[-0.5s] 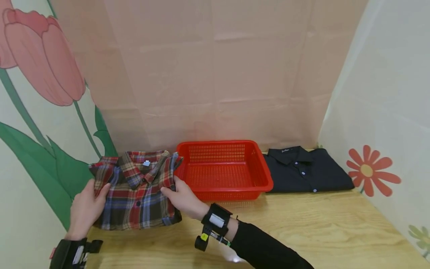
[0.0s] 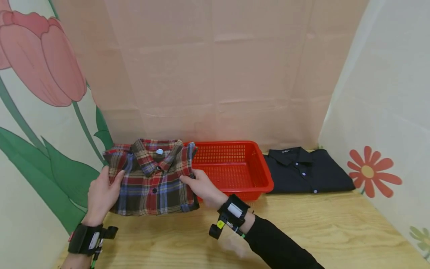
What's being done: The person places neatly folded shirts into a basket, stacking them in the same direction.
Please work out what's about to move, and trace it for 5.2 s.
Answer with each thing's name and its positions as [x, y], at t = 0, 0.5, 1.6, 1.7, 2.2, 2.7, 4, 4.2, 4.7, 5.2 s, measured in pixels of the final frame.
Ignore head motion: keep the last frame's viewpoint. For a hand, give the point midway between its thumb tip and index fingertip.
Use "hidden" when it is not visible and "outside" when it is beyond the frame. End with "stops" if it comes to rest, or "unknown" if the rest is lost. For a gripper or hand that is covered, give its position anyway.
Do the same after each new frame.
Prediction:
folded plaid shirt: [154, 179] [154, 178] [151, 179] [152, 179] [152, 178] [153, 177] [163, 186] [164, 188] [166, 189] [167, 190]
left hand: [129, 174] [129, 172] [129, 168] [129, 168] [131, 167] [133, 167] [145, 177] [147, 180] [150, 182] [151, 183]
right hand: [192, 174] [194, 177] [194, 174] [194, 173] [195, 172] [196, 172] [202, 183] [203, 186] [206, 190] [207, 193]

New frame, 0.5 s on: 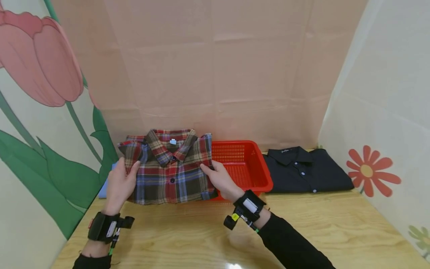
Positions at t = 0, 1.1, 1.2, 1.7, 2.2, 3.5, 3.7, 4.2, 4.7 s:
folded plaid shirt: [171, 169] [169, 170] [169, 170] [170, 169] [170, 168] [178, 177] [180, 178] stops
left hand: [146, 164] [146, 160] [146, 160] [148, 159] [150, 159] [160, 169] [162, 171] [165, 173] [166, 174]
right hand: [210, 167] [211, 164] [211, 163] [211, 162] [212, 162] [216, 173] [218, 175] [220, 179] [221, 181]

